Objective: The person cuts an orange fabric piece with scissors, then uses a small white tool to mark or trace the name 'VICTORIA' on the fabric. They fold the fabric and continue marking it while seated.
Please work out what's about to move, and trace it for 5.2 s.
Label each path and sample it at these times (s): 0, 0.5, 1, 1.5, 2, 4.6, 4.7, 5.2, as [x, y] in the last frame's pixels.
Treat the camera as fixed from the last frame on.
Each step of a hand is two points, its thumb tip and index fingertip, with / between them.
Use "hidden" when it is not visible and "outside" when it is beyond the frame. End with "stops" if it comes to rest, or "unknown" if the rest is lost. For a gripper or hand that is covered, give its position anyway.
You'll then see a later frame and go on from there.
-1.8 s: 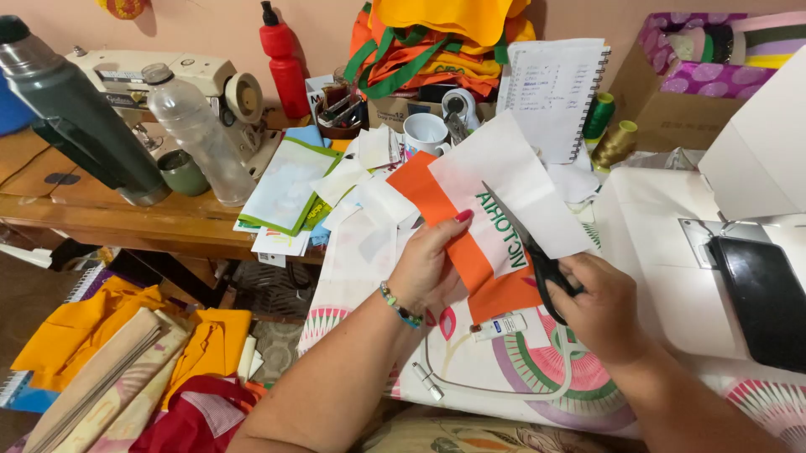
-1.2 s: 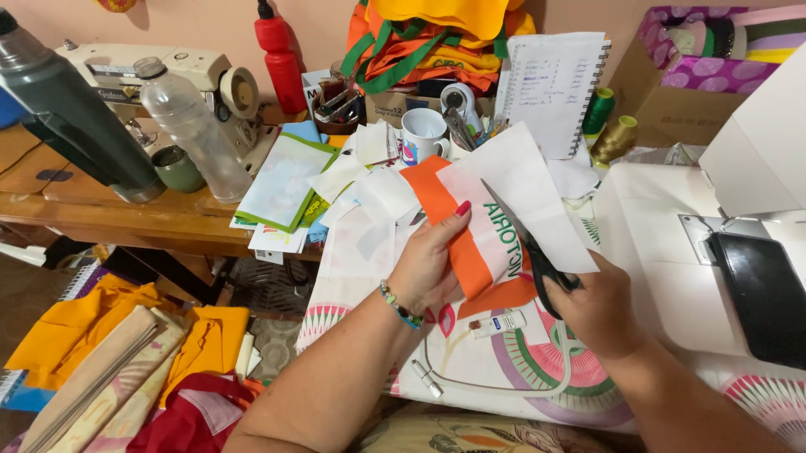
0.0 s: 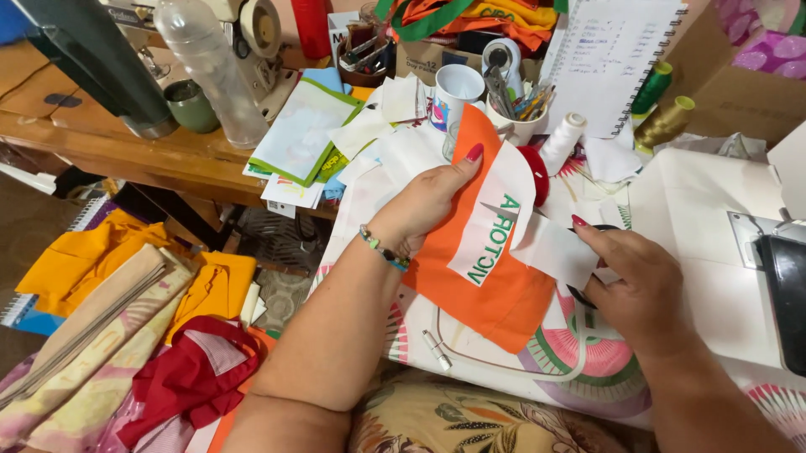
left hand: [479, 153]/[502, 189] [490, 161]/[511, 200] [486, 157]/[506, 151] [495, 166]/[524, 201] [506, 174]/[531, 216] [511, 290]/[523, 302] [514, 277]/[519, 295] [447, 153]/[495, 149]
right hand: [606, 271]/[579, 232] [613, 275]/[573, 232] [569, 277]/[568, 231] [565, 289]/[562, 235] [576, 279]/[560, 238] [581, 284]/[581, 231] [565, 277]/[571, 220] [706, 202]/[738, 183]

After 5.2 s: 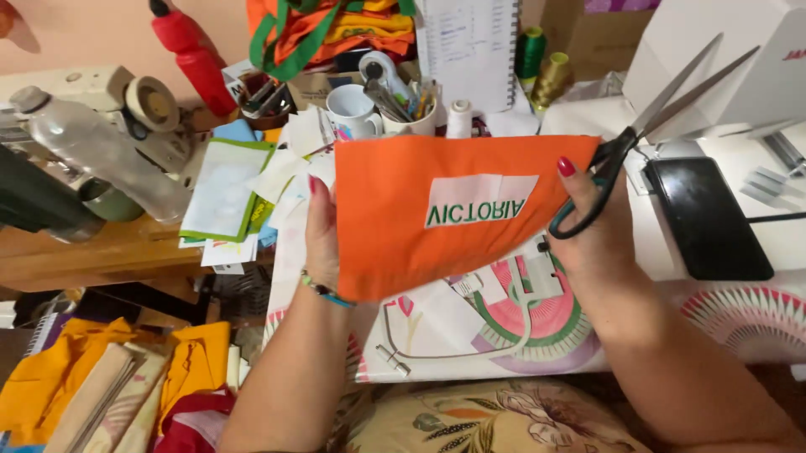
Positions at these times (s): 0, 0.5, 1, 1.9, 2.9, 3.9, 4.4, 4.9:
left hand: [318, 179]/[369, 160] [347, 216]/[418, 166] [406, 204]/[391, 172] [375, 179]/[380, 164] [367, 176]/[375, 159] [386, 177]/[394, 165] [404, 185]/[407, 172] [413, 188]/[415, 174]
right hand: [550, 155]/[578, 128] [545, 162]/[574, 143] [532, 195]/[560, 168] [515, 218]/[533, 172] [503, 238]/[488, 195] [499, 239]/[488, 204] stops

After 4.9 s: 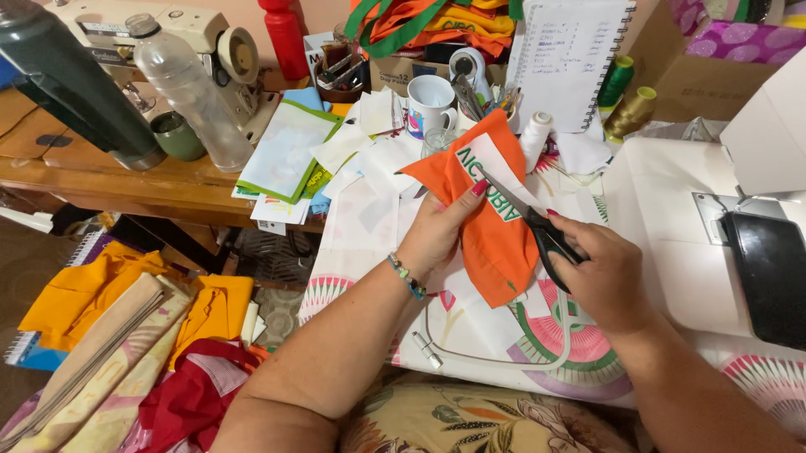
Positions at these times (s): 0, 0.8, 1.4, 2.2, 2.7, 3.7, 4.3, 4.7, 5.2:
left hand: [489, 183]/[491, 171] [487, 186]/[487, 174] [498, 198]/[499, 186] [507, 207]/[511, 197] [456, 167]/[454, 153] [489, 198]/[479, 165] [423, 233]/[445, 252] [435, 283]/[434, 267] [427, 261]/[433, 262]
right hand: [553, 253]/[553, 218] [555, 251]/[557, 215] [554, 245]/[560, 209] [557, 248]/[560, 214] [558, 250]/[578, 195] [554, 234]/[574, 193] [479, 264]/[455, 259] [559, 344]/[546, 300] [571, 388]/[546, 359]

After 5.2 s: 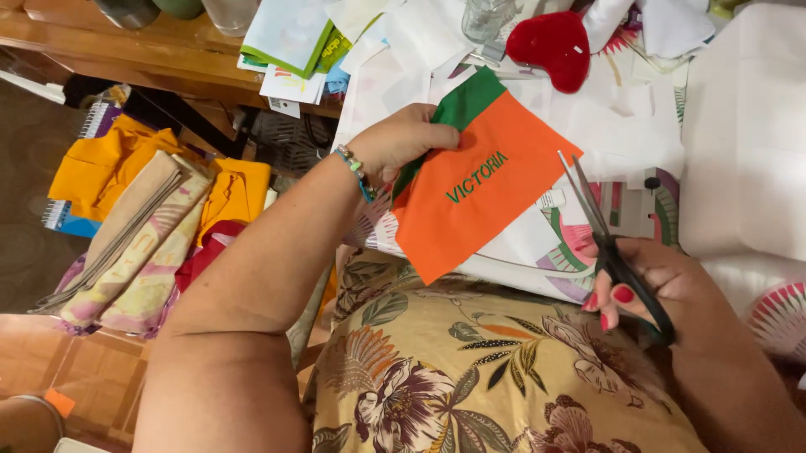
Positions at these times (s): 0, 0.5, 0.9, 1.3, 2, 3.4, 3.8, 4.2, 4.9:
left hand: [462, 142]/[468, 145] [463, 138]/[466, 147] [445, 125]/[449, 141] [433, 114]/[446, 126] [407, 136]/[416, 132] [420, 150]/[426, 138] [423, 155]/[428, 145] stops
right hand: [608, 292]/[584, 261] [609, 207]/[622, 169] [567, 191]/[562, 175] [568, 204]/[559, 186] [526, 116]/[493, 138] [520, 148]/[512, 149] [529, 148]/[521, 141] [532, 157]/[525, 146] [561, 153]/[540, 132]

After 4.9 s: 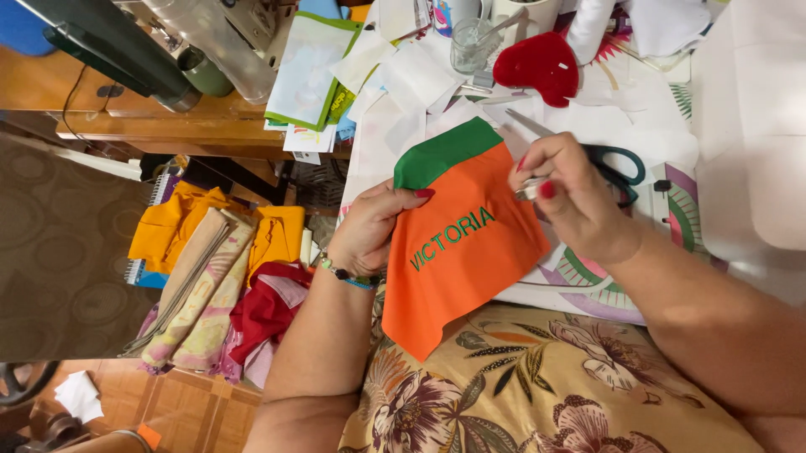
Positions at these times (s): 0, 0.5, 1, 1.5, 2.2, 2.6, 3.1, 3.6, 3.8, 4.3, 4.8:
left hand: [420, 198]/[425, 186] [422, 201]/[427, 187] [424, 201]/[431, 188] [429, 200]/[434, 187] [423, 195]/[430, 185] [450, 205]/[464, 205] [429, 191]/[444, 185] [421, 183]/[438, 177] [419, 169]/[432, 165] [438, 176]/[453, 175] [444, 184]/[461, 169]
right hand: [539, 184]/[523, 164] [516, 201]/[521, 179] [513, 209]/[516, 189] [512, 207]/[517, 190] [516, 178]/[519, 145] [532, 153]/[549, 123] [531, 154]/[544, 131] [554, 133]/[556, 124] [554, 147]/[512, 174] [499, 179]/[482, 185] [495, 180]/[489, 192]

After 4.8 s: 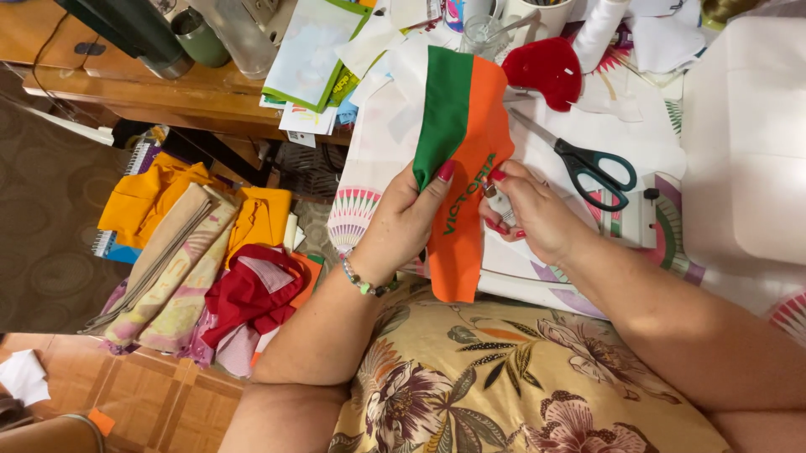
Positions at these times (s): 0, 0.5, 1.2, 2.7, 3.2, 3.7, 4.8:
left hand: [449, 170]/[466, 157] [413, 150]/[428, 133] [412, 192]/[400, 156] [405, 189]/[392, 154] [461, 179]/[462, 164] [472, 179]/[462, 160] [490, 184]/[479, 171]
right hand: [495, 174]/[487, 184] [503, 174]/[471, 214] [489, 173]/[466, 210] [521, 169]/[507, 178] [506, 176]/[514, 168] [495, 168]/[502, 172] [498, 155]/[489, 181]

